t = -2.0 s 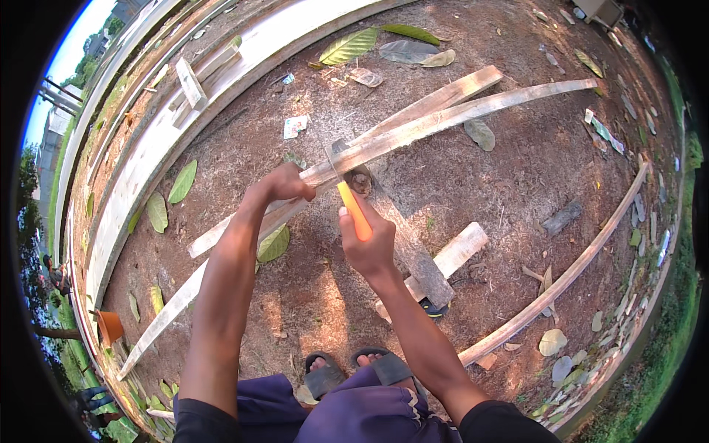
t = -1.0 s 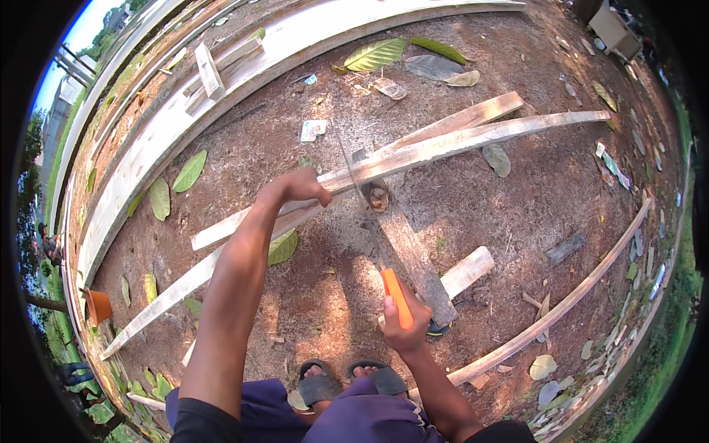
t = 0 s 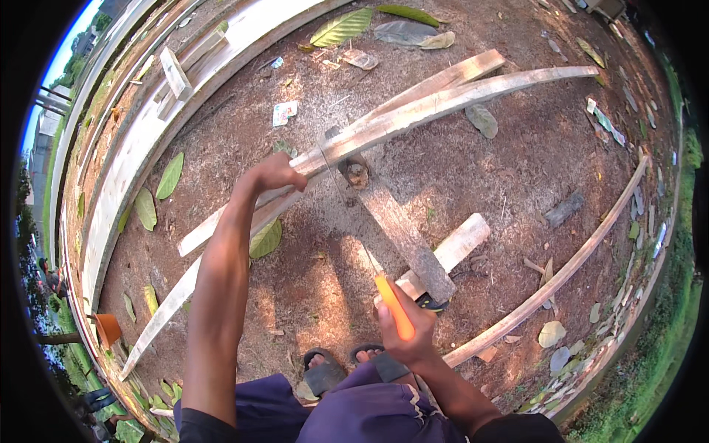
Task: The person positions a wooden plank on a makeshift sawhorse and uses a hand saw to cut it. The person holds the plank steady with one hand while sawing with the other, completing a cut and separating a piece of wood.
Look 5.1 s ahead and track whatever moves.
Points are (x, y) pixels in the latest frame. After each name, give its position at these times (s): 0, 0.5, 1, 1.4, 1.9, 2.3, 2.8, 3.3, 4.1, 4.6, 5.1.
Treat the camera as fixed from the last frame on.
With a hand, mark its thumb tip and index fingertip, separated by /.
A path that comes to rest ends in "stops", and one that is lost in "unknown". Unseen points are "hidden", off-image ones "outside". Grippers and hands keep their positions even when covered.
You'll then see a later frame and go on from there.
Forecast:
hand saw with orange handle: (361, 241) (352, 219) (351, 182) (357, 225) (347, 202) (361, 218) (374, 203) (384, 227) (373, 247) (367, 233) (363, 232)
long weathered wooden plank: (390, 123) (389, 123) (399, 124) (388, 121) (396, 117) (400, 121) (394, 139) (403, 141) (413, 175) (406, 164) (403, 164)
left hand: (298, 187)/(290, 182) (302, 187)/(295, 183) (306, 183)/(297, 178) (301, 192)/(295, 184) (297, 185)/(290, 180) (304, 186)/(296, 181) (311, 195)/(298, 176) (331, 187)/(295, 171) (349, 226)/(317, 203) (339, 184)/(306, 191) (339, 181)/(305, 191)
right hand: (375, 286)/(380, 254) (368, 268)/(373, 238) (358, 229)/(362, 201) (375, 277)/(380, 247) (356, 252)/(362, 224) (372, 267)/(377, 238) (396, 296)/(405, 264) (411, 312)/(414, 283) (398, 326)/(407, 299) (386, 299)/(395, 272) (381, 303)/(392, 274)

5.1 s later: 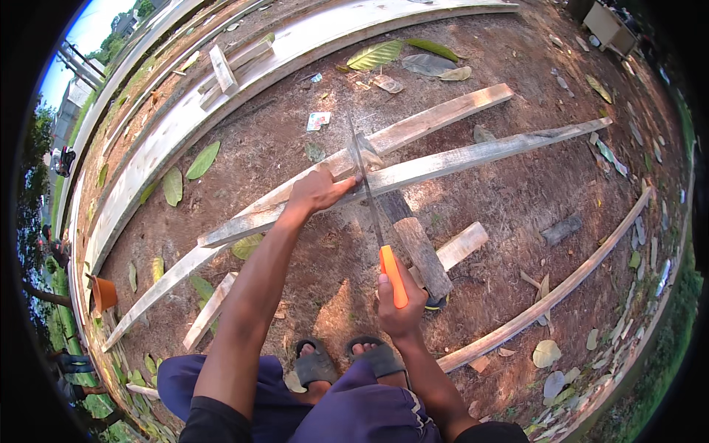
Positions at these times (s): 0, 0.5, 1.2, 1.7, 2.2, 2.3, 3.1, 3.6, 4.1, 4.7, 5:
hand saw with orange handle: (373, 213) (383, 237) (384, 241) (376, 196) (382, 231) (380, 231) (377, 203) (369, 179) (377, 226) (371, 181) (374, 189)
left hand: (357, 178)/(326, 187) (360, 186)/(331, 201) (356, 184)/(329, 198) (361, 180)/(333, 197) (357, 182)/(327, 198) (357, 183)/(329, 198) (359, 182)/(332, 198) (352, 172)/(330, 196) (338, 166)/(325, 180) stops
right hand: (382, 278)/(394, 253) (398, 310)/(407, 285) (396, 301)/(405, 275) (381, 249)/(389, 223) (396, 291)/(404, 265) (398, 292)/(405, 267) (389, 268)/(395, 245) (378, 235)/(385, 214) (383, 280)/(392, 257) (371, 243)/(381, 219) (373, 245)/(385, 220)

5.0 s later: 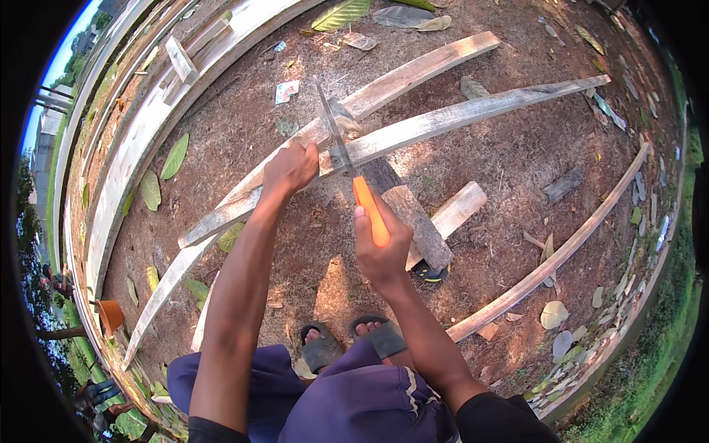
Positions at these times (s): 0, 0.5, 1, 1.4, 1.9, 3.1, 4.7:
hand saw with orange handle: (349, 164) (355, 196) (364, 227) (365, 221) (348, 163) (340, 120) (370, 222)
long weathered wooden plank: (395, 136) (388, 133) (388, 141) (393, 147) (389, 142) (398, 142) (404, 156)
left hand: (308, 145)/(297, 161) (309, 145)/(299, 156) (305, 150)/(297, 167) (309, 151)/(305, 176) (310, 151)/(302, 169) (318, 155)/(310, 171) (343, 180)/(313, 193)
right hand: (357, 228)/(366, 197) (367, 256)/(376, 226) (376, 273)/(383, 243) (382, 273)/(390, 243) (363, 228)/(370, 201) (358, 174)/(365, 148) (394, 294)/(401, 267)

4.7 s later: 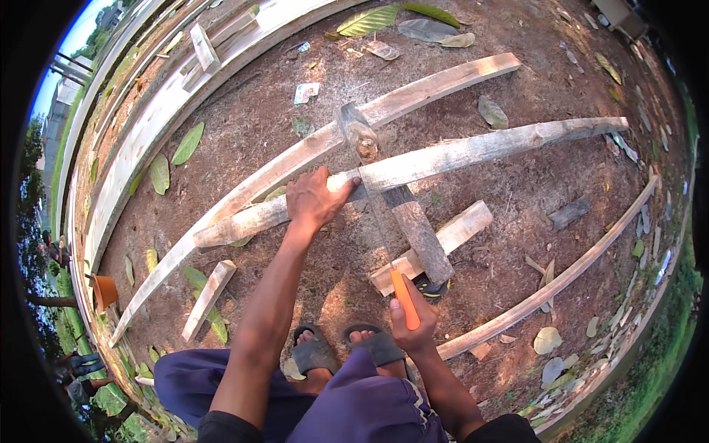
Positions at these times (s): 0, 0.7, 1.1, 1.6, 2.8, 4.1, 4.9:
hand saw with orange handle: (378, 227) (385, 234) (378, 225) (375, 215) (368, 185) (376, 231) (383, 238)
left hand: (355, 183)/(324, 192) (330, 169)/(325, 192) stops
right hand: (393, 301)/(403, 274) (408, 311)/(417, 278) (394, 292)/(403, 263) (393, 284)/(401, 256) (377, 240)/(385, 214) (394, 311)/(406, 281) (397, 310)/(406, 281)

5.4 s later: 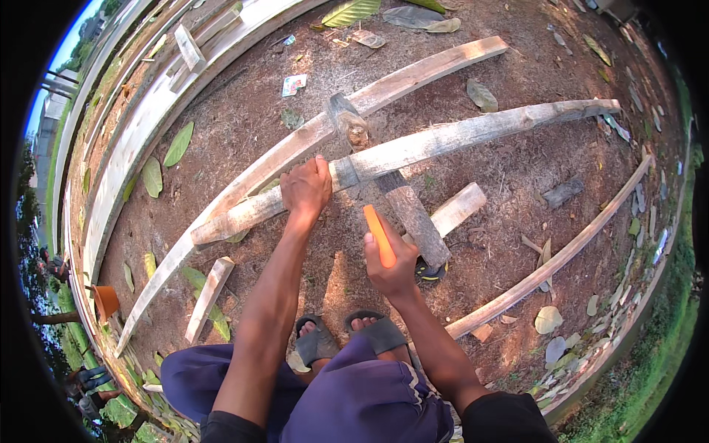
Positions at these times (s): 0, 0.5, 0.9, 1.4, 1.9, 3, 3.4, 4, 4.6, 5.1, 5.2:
hand saw with orange handle: (360, 188) (425, 170) (386, 209) (376, 205) (380, 224) (365, 183) (365, 180) (380, 223) (366, 191) (376, 231) (368, 210)
left hand: (321, 156)/(319, 178) (315, 195)/(312, 166) (313, 194)/(314, 165) (324, 196)/(316, 171) (317, 189)/(309, 183) (307, 186)/(306, 181) (308, 188)/(306, 182) (332, 190)/(303, 182) (316, 184)/(303, 179) (305, 185)/(304, 181) (307, 186)/(306, 181)
right hand: (370, 236)/(378, 210) (442, 256)/(445, 228) (409, 293)/(417, 265) (400, 284)/(409, 256) (414, 314)/(417, 287) (381, 237)/(386, 213) (379, 238)/(384, 213) (394, 288)/(402, 258) (378, 247)/(386, 218) (391, 268)/(400, 238) (383, 251)/(392, 222)

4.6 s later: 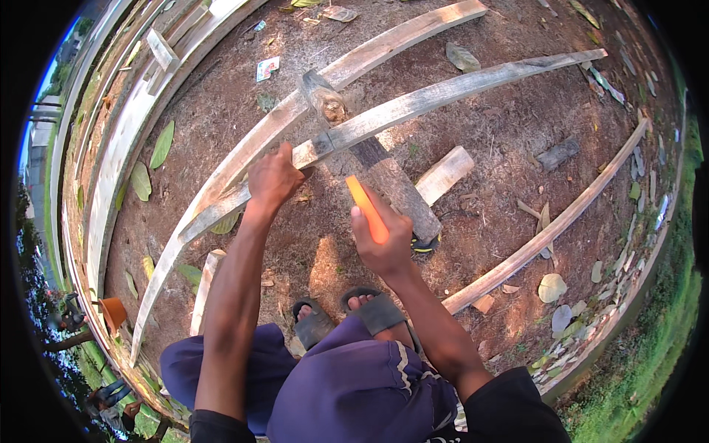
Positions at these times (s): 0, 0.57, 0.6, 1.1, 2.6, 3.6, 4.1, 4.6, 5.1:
hand saw with orange handle: (342, 165) (357, 206) (346, 185) (333, 139) (355, 208) (327, 120) (324, 131) (348, 184) (361, 216)
long weathered wooden plank: (387, 115) (381, 121) (385, 119) (389, 111) (376, 116) (384, 112) (380, 110) (376, 115) (372, 116)
left hand: (295, 165)/(281, 161) (285, 167)/(283, 163) (286, 168)/(285, 163) (296, 163)/(286, 160) (286, 137)/(285, 169) (284, 129)/(283, 156) (282, 130)/(282, 160) (279, 137)/(280, 166) (279, 135)/(280, 164)
right hand: (360, 223)/(366, 192) (377, 244)/(382, 212) (366, 227)/(373, 196) (352, 203)/(358, 175) (382, 273)/(383, 241) (340, 166)/(342, 144) (343, 178)/(348, 155) (370, 244)/(374, 215) (390, 281)/(393, 250)

